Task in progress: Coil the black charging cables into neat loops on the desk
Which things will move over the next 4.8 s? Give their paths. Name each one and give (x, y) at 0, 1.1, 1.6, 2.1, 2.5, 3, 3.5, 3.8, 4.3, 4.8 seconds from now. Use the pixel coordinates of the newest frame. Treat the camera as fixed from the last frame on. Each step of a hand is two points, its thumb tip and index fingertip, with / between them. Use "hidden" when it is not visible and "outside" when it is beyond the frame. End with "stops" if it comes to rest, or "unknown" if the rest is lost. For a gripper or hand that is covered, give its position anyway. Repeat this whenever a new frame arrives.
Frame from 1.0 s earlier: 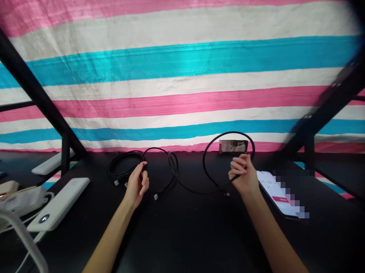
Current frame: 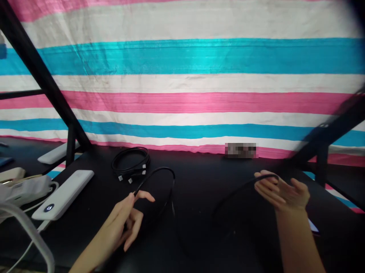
black charging cable: (191, 209) (190, 213) (191, 207) (190, 214) (188, 196) (191, 194) (188, 209) (186, 203) (177, 191) (189, 173)
left hand: (135, 193)/(151, 201) (176, 207)/(174, 219) (151, 191)/(151, 202) (146, 183)/(153, 193) (155, 184)/(163, 201) (156, 177)/(164, 178) (202, 218)/(195, 195) (180, 193)/(179, 196) (160, 167)/(149, 186) (177, 172)/(172, 183)
right hand: (287, 174)/(273, 178) (205, 219)/(196, 202) (337, 170)/(325, 178) unknown

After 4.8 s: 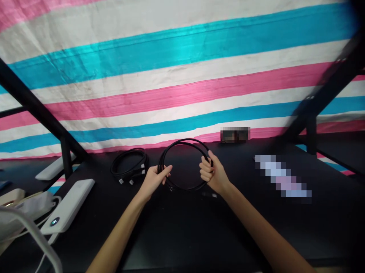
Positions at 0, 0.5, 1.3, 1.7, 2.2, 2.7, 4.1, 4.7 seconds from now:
black charging cable: (185, 165) (182, 173) (175, 174) (172, 171) (172, 169) (175, 173) (177, 178) (172, 170)
left hand: (173, 166)/(170, 177) (167, 167)/(170, 169) (151, 157)/(152, 174) (150, 160)/(147, 176) (150, 159)/(149, 176) (163, 164)/(155, 177) (165, 165)/(163, 176) (149, 161)/(145, 178)
right hand: (206, 150)/(211, 167) (200, 152)/(200, 166) (184, 172)/(182, 174) (183, 174)/(182, 180) (186, 168)/(190, 178) (192, 163)/(195, 173) (192, 161)/(192, 169) (185, 168)/(183, 172)

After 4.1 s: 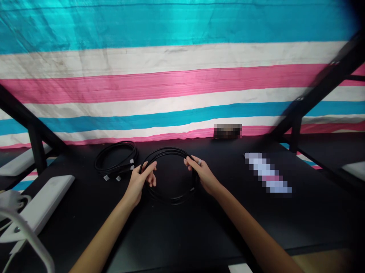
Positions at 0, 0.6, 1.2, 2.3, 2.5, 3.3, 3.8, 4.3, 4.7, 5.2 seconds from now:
black charging cable: (169, 175) (164, 166) (170, 176) (169, 182) (169, 183) (170, 191) (170, 195) (175, 205) (177, 214) (178, 172)
left hand: (157, 162)/(154, 173) (139, 156)/(133, 175) (148, 157)/(158, 167) (150, 160)/(157, 167) (151, 159)/(158, 169) (162, 171)/(161, 164) (161, 173)/(160, 165) (171, 175)/(169, 185) (177, 182)/(178, 187) (150, 159)/(163, 166)
right hand: (186, 157)/(185, 166) (178, 165)/(175, 169) (182, 160)/(181, 172) (190, 156)/(175, 166) (192, 154)/(174, 168) (185, 158)/(179, 172) (177, 170)/(179, 179) (175, 177)/(188, 187) (175, 184)/(186, 189) (192, 158)/(204, 170)

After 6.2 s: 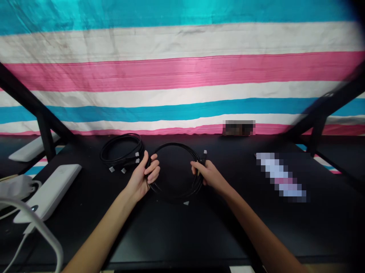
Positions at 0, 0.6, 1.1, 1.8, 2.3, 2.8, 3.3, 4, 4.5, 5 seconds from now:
black charging cable: (174, 171) (186, 152) (184, 152) (185, 147) stops
left hand: (148, 151)/(154, 160) (171, 163)/(177, 160) (168, 161)/(172, 160) (159, 158)/(162, 161) (156, 157)/(158, 158) (140, 153)/(138, 149) (132, 149)/(128, 152) (130, 152)/(131, 147) (142, 157)/(135, 153) (124, 148)/(126, 152)
right hand: (191, 163)/(194, 175) (200, 151)/(201, 161) (195, 152)/(195, 160) (191, 158)/(189, 159) (188, 163)/(194, 175) (188, 168)/(182, 170) (192, 163)/(188, 162) (195, 161)/(193, 161) (193, 162)/(191, 164) (193, 163)/(190, 164)

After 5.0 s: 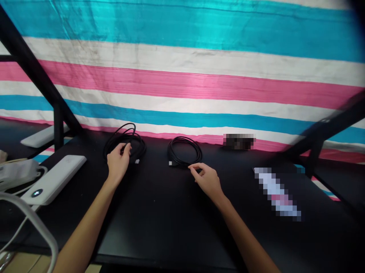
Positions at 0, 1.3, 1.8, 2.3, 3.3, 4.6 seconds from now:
black charging cable: (124, 143) (170, 170) (178, 182) (175, 152) (196, 156) (186, 174)
left hand: (129, 145)/(131, 150) (156, 158)/(151, 153) (162, 159)/(167, 171) (116, 141)/(129, 149) (137, 148)/(136, 156) (153, 162)/(151, 172)
right hand: (193, 169)/(189, 169) (190, 165)/(185, 157) (195, 162)/(188, 165) (231, 150)/(223, 150) (263, 152)/(245, 147) (235, 157)/(224, 152)

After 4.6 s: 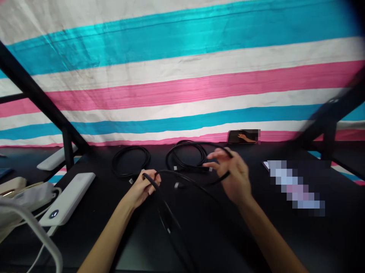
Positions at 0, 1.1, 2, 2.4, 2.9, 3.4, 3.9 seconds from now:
black charging cable: (185, 182) (179, 182) (186, 205) (185, 202) (171, 173) (182, 162) (187, 159)
left hand: (156, 172)/(156, 181) (163, 170)/(157, 159) (176, 180)/(176, 168) (172, 175)/(171, 183) (152, 163)/(155, 170) (168, 170)/(166, 169) (166, 169)/(168, 167)
right hand: (235, 157)/(224, 153) (194, 167)/(186, 167) (190, 176)/(187, 166) (190, 173)/(190, 179) (183, 179)/(184, 189) (198, 163)/(195, 170) (202, 165)/(198, 173)

